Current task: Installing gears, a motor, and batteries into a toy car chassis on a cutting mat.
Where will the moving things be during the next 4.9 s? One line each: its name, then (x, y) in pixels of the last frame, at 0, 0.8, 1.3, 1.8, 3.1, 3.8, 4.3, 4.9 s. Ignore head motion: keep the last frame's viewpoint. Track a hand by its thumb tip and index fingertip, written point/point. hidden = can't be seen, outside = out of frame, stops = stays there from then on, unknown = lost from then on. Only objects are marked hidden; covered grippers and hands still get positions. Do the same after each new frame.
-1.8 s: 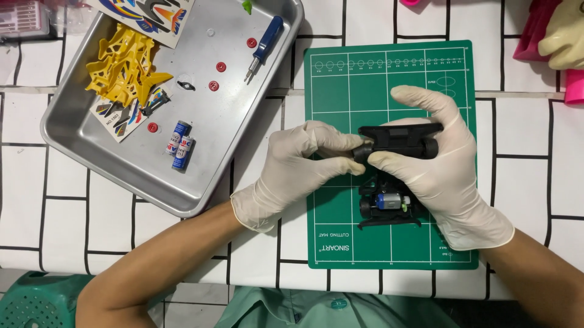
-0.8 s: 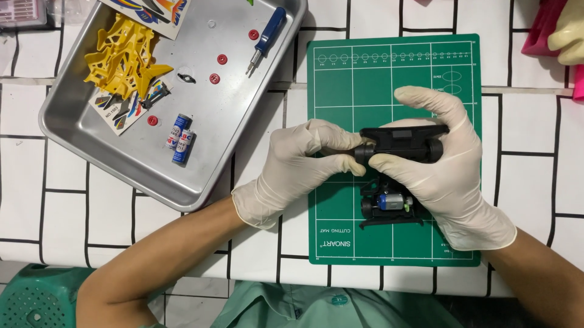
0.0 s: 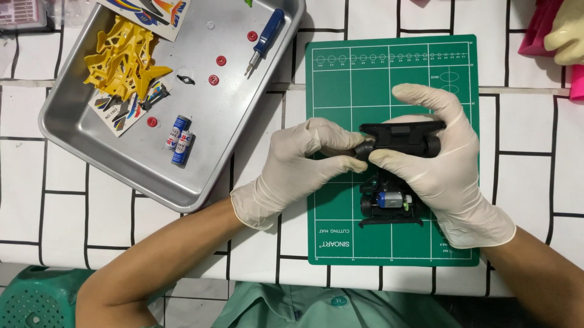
left hand: (362, 169)/(351, 146) (361, 171)/(351, 145) (359, 165)/(354, 142) (357, 153)/(354, 128) (356, 155)/(351, 132) (356, 163)/(348, 151) (358, 166)/(348, 155) (358, 156)/(354, 138)

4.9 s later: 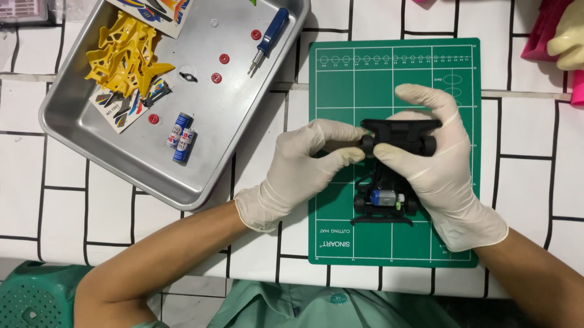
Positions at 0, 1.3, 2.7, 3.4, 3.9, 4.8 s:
black toy car chassis: (391, 171) (366, 162) (372, 165) (371, 160) (372, 156) (373, 155)
left hand: (362, 154)/(359, 136) (352, 141)/(350, 120) (361, 153)/(352, 131) (353, 135)/(352, 120) (351, 137)/(350, 116) (352, 132)/(341, 87)
right hand: (373, 147)/(399, 92) (389, 143)/(395, 97) (397, 155)/(404, 92) (400, 150)/(403, 95) (396, 141)/(405, 94) (403, 131)/(408, 83)

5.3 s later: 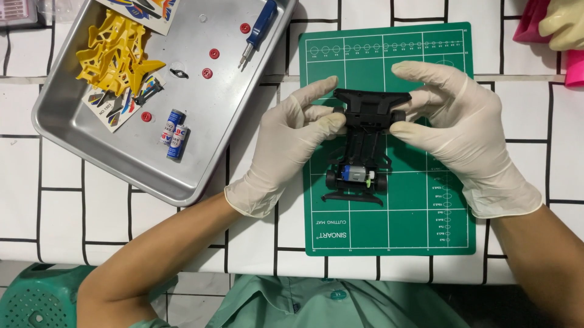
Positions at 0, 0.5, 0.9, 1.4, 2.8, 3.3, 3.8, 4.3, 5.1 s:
black toy car chassis: (363, 146) (359, 145) (360, 139) (359, 120) (359, 112) stops
blue and white AA battery: (177, 142) (177, 142) (177, 142) (177, 142) (177, 142) (180, 146) (194, 129) (322, 133) (356, 145)
blue and white AA battery: (172, 127) (172, 127) (172, 127) (172, 127) (172, 127) (175, 125) (183, 112) (301, 128) (336, 144)
left hand: (341, 119)/(332, 79) (345, 124)/(340, 100) (348, 126)/(338, 96) (348, 121)/(329, 74) (170, 135)/(159, 107) (183, 145)/(176, 116) (201, 125)/(204, 104) (322, 119)/(316, 105) (354, 134)/(353, 124)
right hand: (390, 129)/(402, 70) (383, 133)/(397, 74) (375, 134)/(391, 69) (375, 133)/(403, 49) (403, 99)/(407, 69) (409, 95)/(410, 71) (409, 99)/(409, 76) (370, 138)/(382, 114) (355, 156)/(353, 141)

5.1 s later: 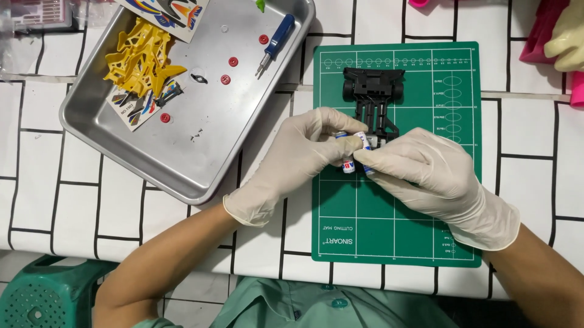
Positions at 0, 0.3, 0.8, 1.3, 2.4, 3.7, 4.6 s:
blue and white AA battery: (365, 153) (364, 170) (419, 117) (399, 114) (380, 123) (372, 120) (371, 120)
blue and white AA battery: (346, 152) (350, 164) hidden hidden hidden hidden hidden
left hand: (364, 143)/(363, 134) (367, 153)/(368, 145) (336, 132)/(358, 121) (360, 168)/(357, 119) (359, 173)/(362, 140) (361, 171)/(372, 134) (358, 171)/(363, 126)
right hand: (364, 164)/(363, 149) (365, 163)/(351, 159) (410, 120)/(419, 104) (406, 113)/(414, 98) (390, 129)/(375, 128) (375, 132)/(375, 128) (380, 131)/(371, 130)

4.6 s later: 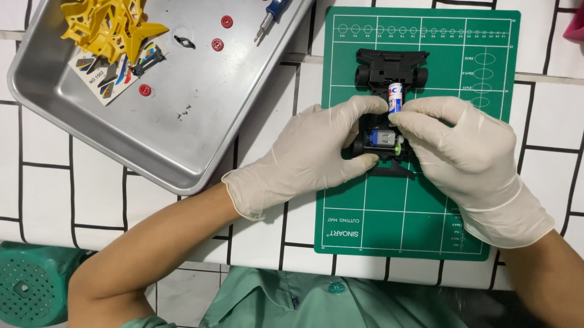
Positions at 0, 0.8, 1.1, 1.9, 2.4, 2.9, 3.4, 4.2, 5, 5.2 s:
blue and white AA battery: hidden hidden hidden (351, 99) (381, 100) (385, 101) (384, 100) (381, 109) (389, 108) (388, 108)
left hand: (373, 160)/(383, 108) (374, 161)/(383, 106) (374, 160)/(383, 104) (357, 105)/(371, 74) (375, 116)/(372, 94) (379, 124)/(396, 106) (379, 123)/(402, 100) (373, 97)/(369, 83) (357, 115)/(370, 69) (358, 119)/(371, 68)
right hand: (404, 116)/(394, 115) (406, 121)/(392, 117) (430, 118)/(393, 109) (433, 126)/(396, 114) (427, 125)/(394, 112) (426, 124)/(396, 115) (427, 125)/(393, 115) (387, 127)/(392, 113) (392, 121)/(394, 116) (391, 120)/(390, 115)

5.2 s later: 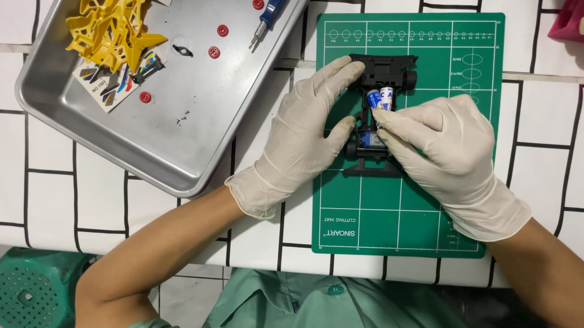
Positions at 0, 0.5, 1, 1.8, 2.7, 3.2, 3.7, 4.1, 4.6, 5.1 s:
black toy car chassis: (379, 116) (379, 116) (379, 116) (379, 116) (379, 116) (381, 123) (386, 125) (393, 132) (392, 139) (388, 139)
blue and white AA battery: (386, 108) (386, 108) (386, 108) (386, 108) (386, 108) (387, 116) (392, 123) (400, 133) (398, 141) (395, 141)
blue and white AA battery: (377, 107) (374, 107) (372, 110) (371, 113) (371, 116) (373, 114) (378, 121) (385, 131) (383, 139) (380, 139)
left hand: (350, 119)/(359, 69) (354, 125)/(356, 109) (355, 127)/(358, 116) (357, 132)/(360, 119) (375, 134)/(349, 108) (372, 133)/(350, 83) (383, 138)/(345, 43) (391, 149)/(361, 44) (399, 156)/(374, 63) (398, 157)/(374, 67)
right hand: (380, 119)/(379, 114) (379, 117)/(377, 116) (378, 118)/(372, 118) (373, 122)/(371, 123) (383, 145)/(372, 131) (415, 109)/(435, 44) (401, 114)/(444, 38) (403, 126)/(464, 55) (412, 130)/(472, 36) (416, 121)/(445, 46)

